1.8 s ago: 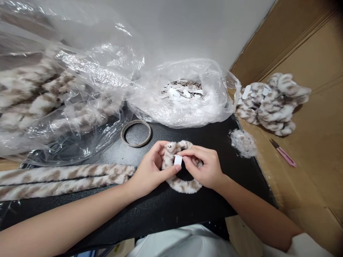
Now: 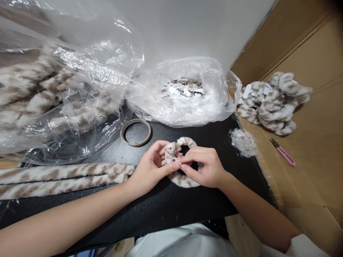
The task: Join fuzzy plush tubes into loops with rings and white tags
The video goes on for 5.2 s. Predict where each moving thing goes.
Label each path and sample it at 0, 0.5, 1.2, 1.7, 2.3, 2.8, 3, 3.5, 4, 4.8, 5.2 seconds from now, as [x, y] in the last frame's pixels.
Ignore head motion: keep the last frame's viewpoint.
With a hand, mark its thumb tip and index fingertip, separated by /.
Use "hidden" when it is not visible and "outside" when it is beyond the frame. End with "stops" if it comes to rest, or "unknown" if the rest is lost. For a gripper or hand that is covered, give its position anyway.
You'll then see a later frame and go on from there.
fuzzy white and brown plush tube: [183, 168] [182, 169] [182, 166] [181, 163] [182, 168] [181, 170] [182, 170] [183, 173] [185, 175] stops
white tag with metal ring: [178, 161] [177, 160] [174, 160] [176, 156] [177, 154] [176, 156] [176, 154] [176, 163] [181, 167] [179, 166] [176, 164]
left hand: [181, 165]/[173, 150] [180, 161]/[173, 149] [167, 160]/[171, 145] [176, 155]/[173, 145] [172, 151]/[171, 152] [174, 154]/[174, 157] [177, 157]/[173, 156] [175, 155]/[178, 147] [179, 160]/[179, 148] [178, 159]/[179, 153] [177, 159]/[177, 151]
right hand: [181, 165]/[180, 167] [175, 168]/[177, 162] [176, 162]/[178, 158] [183, 154]/[182, 156] [184, 155]/[184, 163] [182, 155]/[184, 163] [185, 154]/[183, 159] [189, 162]/[183, 166] [182, 158]/[178, 155] [184, 159]/[178, 161] [180, 160]/[170, 161]

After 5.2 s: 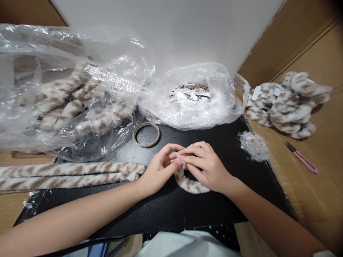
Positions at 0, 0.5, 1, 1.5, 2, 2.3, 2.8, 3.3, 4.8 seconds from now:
fuzzy white and brown plush tube: [191, 176] [192, 173] [193, 172] [195, 175] [198, 175] [196, 175] [190, 170] [190, 167] [194, 168]
white tag with metal ring: [183, 165] [193, 161] [193, 159] [188, 167] [193, 168] [190, 166] [185, 164] [189, 162] [190, 168]
left hand: [184, 160]/[185, 152] [185, 158]/[185, 149] [187, 161]/[185, 159] [183, 165]/[185, 167] [184, 167]/[186, 173] [184, 167]/[186, 172] [178, 155]/[181, 156] [181, 156]/[183, 156] [186, 164]/[190, 152]
right hand: [187, 160]/[178, 161] [188, 162]/[190, 162] [187, 162]/[190, 161] [190, 157]/[187, 158] [198, 151]/[192, 153] [193, 156]/[187, 156] [187, 163]/[186, 162] [194, 157]/[191, 165] [190, 159]/[187, 160]

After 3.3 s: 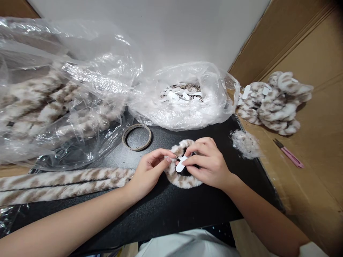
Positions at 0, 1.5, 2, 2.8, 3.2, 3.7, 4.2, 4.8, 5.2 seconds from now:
fuzzy white and brown plush tube: [183, 170] [187, 170] [188, 168] [189, 164] [189, 165] [188, 164] [184, 179] [184, 182] [181, 183]
white tag with metal ring: [182, 164] [183, 170] [190, 171] [189, 158] [188, 153] [187, 155] [182, 161] [183, 159] [179, 167]
left hand: [173, 159]/[175, 158] [179, 167]/[183, 154] [180, 167]/[183, 161] [180, 165]/[175, 154] [181, 165]/[171, 162] [173, 160]/[175, 165] [177, 159]/[173, 161] [178, 162]/[172, 159] [175, 160]/[170, 160]
right hand: [186, 159]/[183, 167] [182, 161]/[179, 162] [186, 157]/[183, 160] [182, 169]/[178, 170] [191, 154]/[188, 155] [186, 154]/[188, 155] [185, 153]/[187, 152] [182, 161]/[181, 151] [185, 163]/[187, 166]

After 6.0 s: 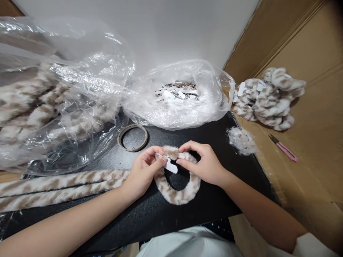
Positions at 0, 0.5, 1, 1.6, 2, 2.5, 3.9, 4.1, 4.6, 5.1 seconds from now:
fuzzy white and brown plush tube: [178, 180] [182, 181] [185, 181] [183, 181] [181, 182] [184, 185] [186, 176] [185, 178] [186, 184] [186, 174]
white tag with metal ring: [170, 166] [175, 170] [182, 164] [174, 164] [175, 164] hidden [177, 164] [178, 167] [185, 159] [190, 143]
left hand: [169, 158]/[162, 158] [171, 161]/[169, 164] [170, 162]/[169, 161] [171, 162]/[170, 161] [169, 159]/[168, 155] [173, 166]/[170, 160] [174, 162]/[165, 156] [170, 158]/[167, 148] [171, 162]/[170, 148] [171, 159]/[172, 148]
right hand: [177, 161]/[178, 155] [179, 161]/[180, 148] [183, 154]/[183, 146] [176, 165]/[175, 154] [177, 165]/[175, 152] [177, 163]/[172, 157] [181, 160]/[180, 150] [179, 159]/[179, 152] [180, 151]/[182, 153] [189, 138]/[190, 139]

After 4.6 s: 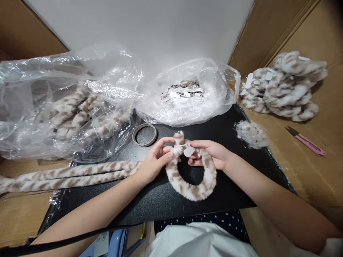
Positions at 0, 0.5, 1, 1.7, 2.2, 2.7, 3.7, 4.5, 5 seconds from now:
fuzzy white and brown plush tube: [191, 173] [191, 165] [183, 164] [176, 157] [181, 149] [183, 156] [184, 161] [188, 164] [186, 172]
white tag with metal ring: [189, 151] [194, 137] [185, 136] [179, 134] [179, 132] [182, 135] [181, 140] [193, 120] [177, 142]
left hand: [175, 152]/[176, 142] [176, 151]/[178, 142] [166, 139]/[166, 148] [169, 145]/[166, 136] [181, 160]/[181, 141] [176, 152]/[175, 143] [172, 147]/[168, 147] [171, 145]/[171, 141] [180, 154]/[182, 152]
right hand: [185, 144]/[187, 146] [193, 133]/[194, 133] [193, 131]/[191, 131] [179, 166]/[180, 168] [180, 151]/[181, 155] [186, 139]/[186, 143] [189, 141]/[189, 142] [204, 120]/[197, 123] [182, 144]/[180, 139]

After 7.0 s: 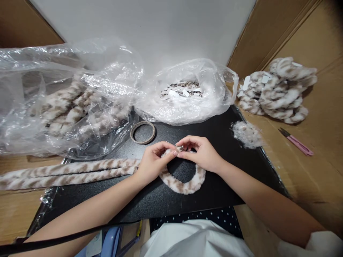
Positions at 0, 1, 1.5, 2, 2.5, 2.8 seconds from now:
fuzzy white and brown plush tube: [183, 173] [182, 178] [183, 177] [182, 174] [185, 173] [194, 167]
white tag with metal ring: [180, 148] [175, 143] [174, 143] [175, 146] hidden hidden
left hand: [178, 153]/[177, 152] [181, 159]/[179, 152] [180, 155]/[179, 151] [177, 151]/[177, 150] [169, 144]/[169, 146] [170, 145]/[172, 149]
right hand: [176, 156]/[176, 147] [178, 155]/[177, 152] [180, 148]/[180, 142] [178, 153]/[178, 148] [178, 153]/[176, 150] [182, 144]/[184, 142]

